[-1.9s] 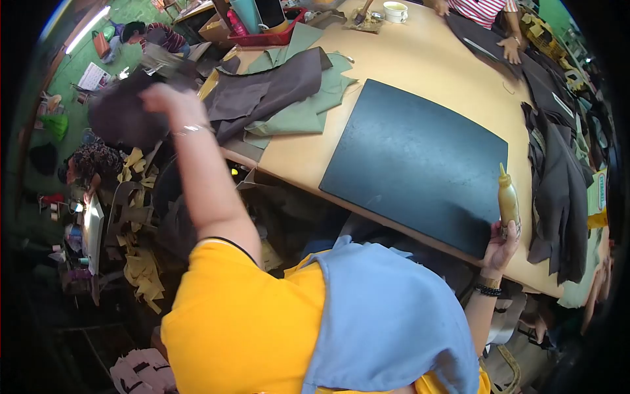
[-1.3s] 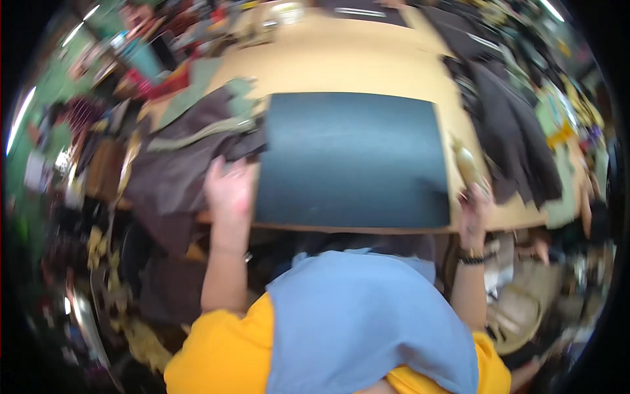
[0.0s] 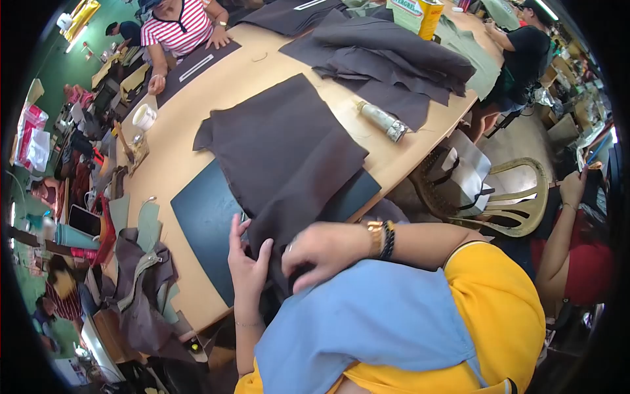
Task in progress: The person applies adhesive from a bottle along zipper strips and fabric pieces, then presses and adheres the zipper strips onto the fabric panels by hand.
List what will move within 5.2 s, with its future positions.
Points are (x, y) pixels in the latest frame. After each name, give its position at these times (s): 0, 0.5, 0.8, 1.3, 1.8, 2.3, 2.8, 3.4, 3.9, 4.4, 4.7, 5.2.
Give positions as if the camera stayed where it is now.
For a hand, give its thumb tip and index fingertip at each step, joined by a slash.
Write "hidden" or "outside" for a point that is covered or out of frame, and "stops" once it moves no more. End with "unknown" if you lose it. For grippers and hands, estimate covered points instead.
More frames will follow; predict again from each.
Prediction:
glue squeeze bottle: (381, 120) (381, 120) (381, 120) (381, 120) (381, 120) (381, 120) (381, 120) (381, 120) (381, 120) (383, 120) (378, 107) (351, 117)
dark brown fabric panel with green zipper: (283, 163) (287, 179) (290, 145) (264, 192) (244, 161) (249, 167) (255, 158) (236, 177) stops
left hand: (259, 240)/(240, 217) (224, 204)/(216, 198) (261, 215)/(263, 202) (142, 211)/(144, 194) (251, 253)/(244, 239) (271, 194)/(277, 179) (274, 189)/(281, 176) (277, 223)/(264, 189) (280, 232)/(262, 194) (297, 180)/(299, 160) (287, 188)/(284, 168) (282, 184)/(285, 169)
right hand: (299, 286)/(294, 269) (387, 383)/(378, 390) (285, 277)/(255, 275) (274, 108)/(269, 100) (331, 121)/(314, 111) (281, 207)/(287, 194) (285, 192)/(284, 188) (282, 184)/(284, 151) (322, 128)/(323, 101) (387, 134)/(399, 117) (399, 114)/(391, 110) (368, 121)/(372, 100)

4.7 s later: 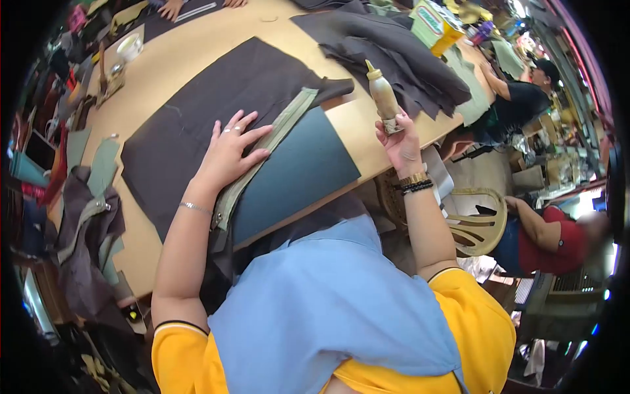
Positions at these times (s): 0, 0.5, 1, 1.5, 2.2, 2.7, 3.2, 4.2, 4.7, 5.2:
glue squeeze bottle: (384, 98) (357, 99) (349, 93) (345, 94) (345, 106) (338, 116) (323, 132) (270, 187) (252, 208) (242, 228)
right hand: (398, 112)/(389, 106) (368, 108)/(377, 91) (364, 102)/(367, 83) (361, 102)/(362, 82) (361, 112)/(363, 92) (354, 123)/(356, 102) (342, 140)/(343, 117) (302, 186)/(296, 161) (290, 202)/(281, 178) (285, 218)/(271, 194)

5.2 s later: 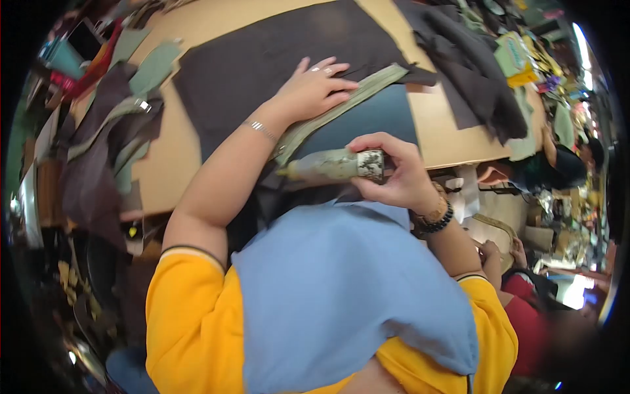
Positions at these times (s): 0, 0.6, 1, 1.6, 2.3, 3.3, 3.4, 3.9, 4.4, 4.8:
glue squeeze bottle: (333, 165) (434, 77) (431, 77) (437, 79) (445, 81) (437, 81) (437, 81) (437, 78) (435, 78) (430, 81)
left hand: (343, 98)/(351, 88) (335, 90)/(347, 84) (334, 90)/(348, 83) (336, 86)/(349, 78) (384, 373)/(456, 323) (283, 162)/(280, 149) (282, 162)/(280, 150) (284, 162)/(284, 151) stops
right hand: (360, 175)/(357, 145) (442, 86)/(450, 73) (439, 86)/(447, 72) (445, 89)/(453, 74) (449, 92)/(459, 80) (445, 91)/(452, 78) (444, 90)/(451, 77) (444, 87)/(451, 73) (443, 86)/(448, 70) (438, 89)/(443, 73)

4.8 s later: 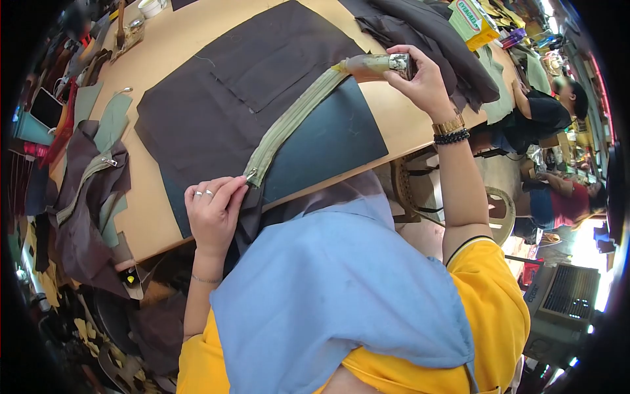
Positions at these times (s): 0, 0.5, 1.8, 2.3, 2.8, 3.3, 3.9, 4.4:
glue squeeze bottle: (376, 67) (361, 78) (311, 123) (298, 132) (283, 148) (288, 156) (334, 113) (420, 104)
left hand: (244, 188)/(241, 179) (247, 189)/(243, 181) (247, 191)/(246, 183) (248, 192)/(248, 186) (251, 194)/(248, 191) (252, 195)/(243, 196) (245, 188)/(230, 179) (205, 145)/(176, 140)
right hand: (386, 73)/(389, 54) (374, 86)/(374, 65) (331, 129)/(323, 103) (323, 134)/(307, 109) (307, 149)/(288, 126) (316, 158)/(300, 129) (359, 120)/(355, 92) (417, 112)/(429, 116)

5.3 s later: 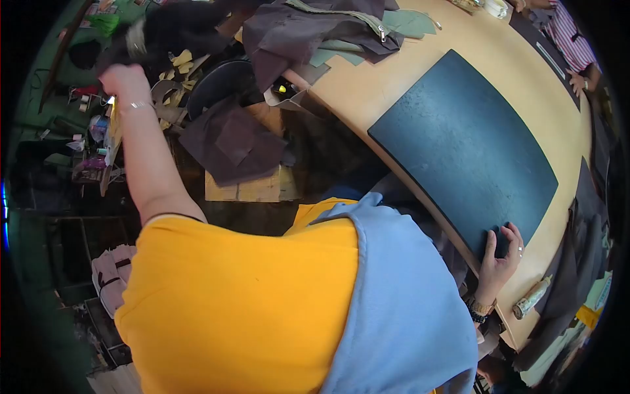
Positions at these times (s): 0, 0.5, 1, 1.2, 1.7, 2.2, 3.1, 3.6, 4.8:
glue squeeze bottle: (532, 297) (532, 297) (532, 297) (532, 297) (532, 297) (535, 286) (541, 258) stops
dark brown fabric panel with green zipper: (162, 34) (221, 173) hidden hidden hidden hidden hidden hidden hidden
dark brown fabric panel with green zipper: hidden hidden (582, 283) (582, 283) (584, 250) (542, 224) (530, 133) (518, 122) (488, 113)
left hand: (140, 68)/(130, 74) (267, 169)/(262, 169) (293, 155)/(292, 150) (310, 155)/(313, 149) (497, 125)/(499, 126) (511, 198)/(517, 186) (504, 178)/(517, 170) (445, 87)/(448, 66) (497, 97)/(499, 87)
right hand: (493, 234)/(503, 229) (492, 233)/(501, 230) (558, 260)/(568, 263) (560, 273)/(570, 273) (547, 180)/(549, 177) (540, 272)/(556, 282) (531, 255)/(537, 244) (525, 248)/(537, 240) (528, 248)/(538, 239)

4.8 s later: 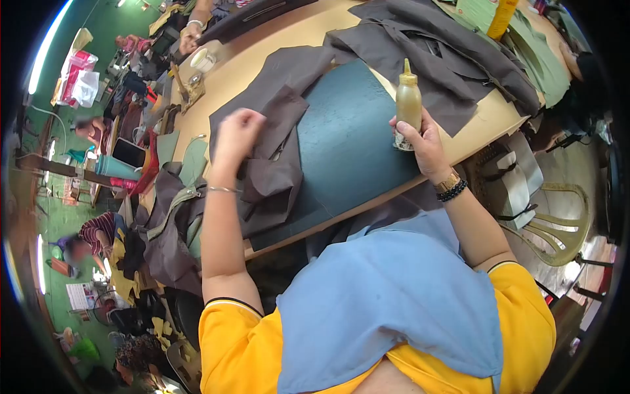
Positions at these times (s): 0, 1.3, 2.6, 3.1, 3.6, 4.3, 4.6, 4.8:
glue squeeze bottle: (408, 108) (431, 116) stops
dark brown fabric panel with green zipper: (271, 133) (278, 149) (281, 126) (283, 108) (294, 120) (292, 126) (289, 133) (289, 133)
left hand: (257, 121)/(251, 113) (269, 195)/(263, 175) (185, 157)/(192, 139) (254, 217)/(250, 190) (305, 211)/(293, 193) (281, 159)/(279, 162) (235, 169)/(226, 154) (293, 211)/(288, 186)
right hand: (397, 124)/(396, 104) (313, 128)/(285, 98) (287, 14)/(282, 11) (371, 83)/(358, 79) (348, 119)/(354, 113) (344, 84)/(339, 64) (324, 167)/(327, 150) (324, 164)/(329, 155)

